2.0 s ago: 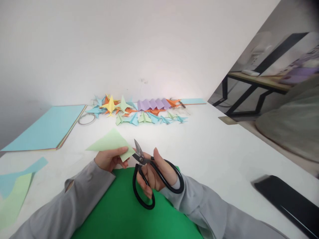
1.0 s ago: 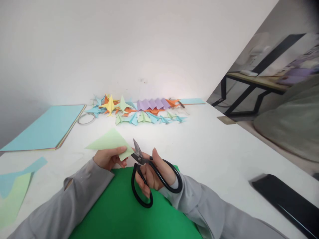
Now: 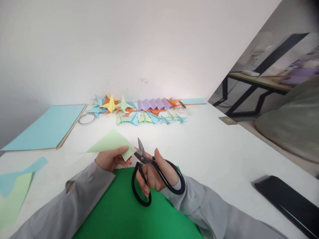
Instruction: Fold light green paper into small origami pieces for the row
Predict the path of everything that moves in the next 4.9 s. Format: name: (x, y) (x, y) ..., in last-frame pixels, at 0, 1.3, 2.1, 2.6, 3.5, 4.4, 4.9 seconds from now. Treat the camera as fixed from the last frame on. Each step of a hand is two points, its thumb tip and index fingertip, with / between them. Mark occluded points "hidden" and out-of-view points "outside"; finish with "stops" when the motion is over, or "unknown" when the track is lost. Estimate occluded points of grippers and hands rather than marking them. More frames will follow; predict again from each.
light green paper strip: (124, 146) (121, 145) (128, 152) (127, 150) stops
left hand: (130, 147)/(135, 149) (127, 148)/(129, 152) (131, 150)/(138, 153) (129, 148)/(138, 150) (129, 146)/(137, 148) (129, 145)/(138, 147) (128, 145)/(134, 148)
right hand: (153, 145)/(128, 150) (153, 146)/(129, 149) (152, 146)/(127, 156) (155, 144)/(129, 148) (153, 145)/(129, 148) (157, 143)/(131, 146) (157, 143)/(131, 146)

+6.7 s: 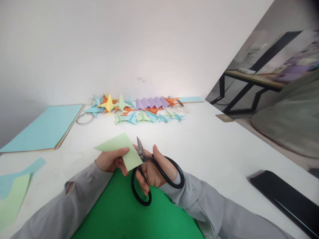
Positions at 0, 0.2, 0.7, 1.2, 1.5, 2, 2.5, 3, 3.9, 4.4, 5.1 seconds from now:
light green paper square: (116, 143) (116, 143) (116, 144) (117, 144) (117, 143) (119, 145) (119, 145) (119, 145) (121, 146) stops
light green paper strip: (130, 153) (130, 152) (130, 153) (131, 156) (130, 155) (132, 158) (131, 159) (132, 159) (134, 161) (135, 160) (136, 164)
left hand: (130, 149)/(139, 148) (129, 148)/(137, 146) (129, 149)/(137, 149) (128, 146)/(136, 145) (128, 145)/(135, 144) (129, 147)/(136, 144) (129, 145)/(136, 144) (129, 144)/(135, 142) stops

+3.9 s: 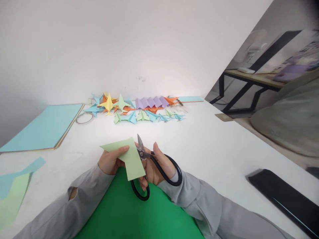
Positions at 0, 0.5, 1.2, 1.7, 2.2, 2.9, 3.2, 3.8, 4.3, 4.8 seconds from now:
black-handled scissors: (148, 159) (149, 159) (149, 159) (149, 159) (150, 158) (150, 158) (150, 159) (150, 158) (156, 159) (157, 164)
light green paper square: (120, 145) (120, 145) (122, 147) (121, 146) (121, 146) (120, 145) (122, 147) (119, 148) (118, 155) (115, 165)
light green paper strip: (133, 161) (135, 160) (135, 163) (135, 162) (134, 161) (133, 161) (136, 164) (136, 164) (139, 169) (139, 182)
left hand: (130, 145)/(135, 142) (130, 145)/(135, 140) (132, 147)/(135, 140) (131, 146)/(135, 140) (131, 146)/(135, 139) (130, 146)/(133, 141) (132, 147)/(135, 142) (127, 143)/(134, 141) (110, 134)/(124, 145) (113, 142)/(127, 159)
right hand: (151, 142)/(129, 143) (153, 142)/(130, 142) (152, 141)/(131, 143) (154, 141)/(131, 142) (154, 141)/(131, 142) (155, 141)/(132, 141) (152, 142)/(131, 142) (153, 141)/(131, 142) (157, 140)/(132, 149) (154, 145)/(132, 158)

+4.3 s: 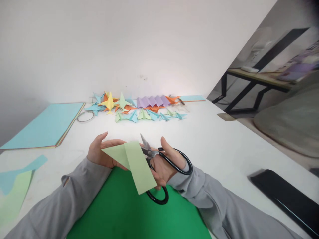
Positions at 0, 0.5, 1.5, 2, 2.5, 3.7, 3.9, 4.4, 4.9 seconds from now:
black-handled scissors: (158, 157) (158, 163) (156, 164) (156, 162) (155, 161) (155, 160) (155, 159) (159, 150) (173, 147)
light green paper square: (120, 153) (116, 163) (120, 169) (120, 167) (119, 165) (119, 166) (118, 166) (119, 161) (123, 159)
light green paper strip: (140, 167) (140, 180) (143, 180) (143, 176) (143, 171) (142, 173) (141, 174) (141, 166) (141, 157)
left hand: (112, 133)/(125, 143) (114, 140)/(128, 157) (133, 156)/(134, 161) (133, 155)/(134, 163) (132, 153)/(133, 161) (131, 153)/(131, 161) (130, 153)/(130, 160) (128, 149)/(128, 157) (128, 150)/(128, 150)
right hand: (159, 139)/(133, 147) (155, 144)/(133, 157) (152, 145)/(131, 154) (153, 143)/(132, 155) (155, 141)/(132, 150) (156, 139)/(132, 150) (155, 140)/(131, 150) (158, 137)/(141, 139) (162, 140)/(168, 136)

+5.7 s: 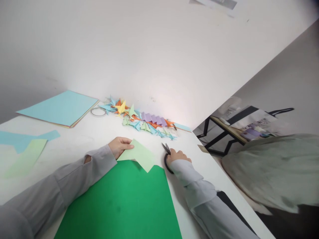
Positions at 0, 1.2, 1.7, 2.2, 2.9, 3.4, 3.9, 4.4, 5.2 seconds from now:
light green paper square: (129, 154) (137, 154) (141, 149) (141, 149) (140, 147) (140, 146) (141, 150) (141, 151) (140, 152)
light green paper strip: (144, 156) (71, 141) (73, 143) stops
left hand: (136, 148)/(136, 145) (83, 130)/(85, 130) (137, 158)/(140, 139) (134, 153)/(138, 140) (136, 152)/(138, 138) (137, 151)/(136, 142) (133, 152)/(138, 152) (135, 149)/(140, 153) (138, 147)/(139, 143)
right hand: (168, 153)/(170, 151) (146, 151)/(143, 150) (151, 147)/(148, 146) (154, 146)/(148, 146) (154, 146)/(147, 143) (150, 151)/(145, 148) (147, 151)/(143, 150) (147, 150)/(145, 147) (143, 156)/(141, 150)

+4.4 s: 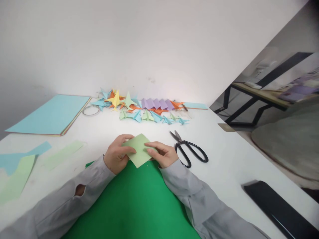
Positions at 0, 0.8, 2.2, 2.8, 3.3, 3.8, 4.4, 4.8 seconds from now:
left hand: (131, 150)/(138, 153) (134, 146)/(137, 140) (137, 151)/(139, 144) (137, 153)/(136, 140) (132, 145)/(130, 132) (134, 151)/(134, 134) (137, 165)/(141, 138) (135, 159)/(139, 140)
right hand: (146, 149)/(144, 144) (142, 156)/(140, 148) (142, 157)/(139, 151) (141, 160)/(138, 154) (141, 162)/(138, 157) (142, 159)/(139, 152) (155, 142)/(149, 139) (160, 153)/(150, 142)

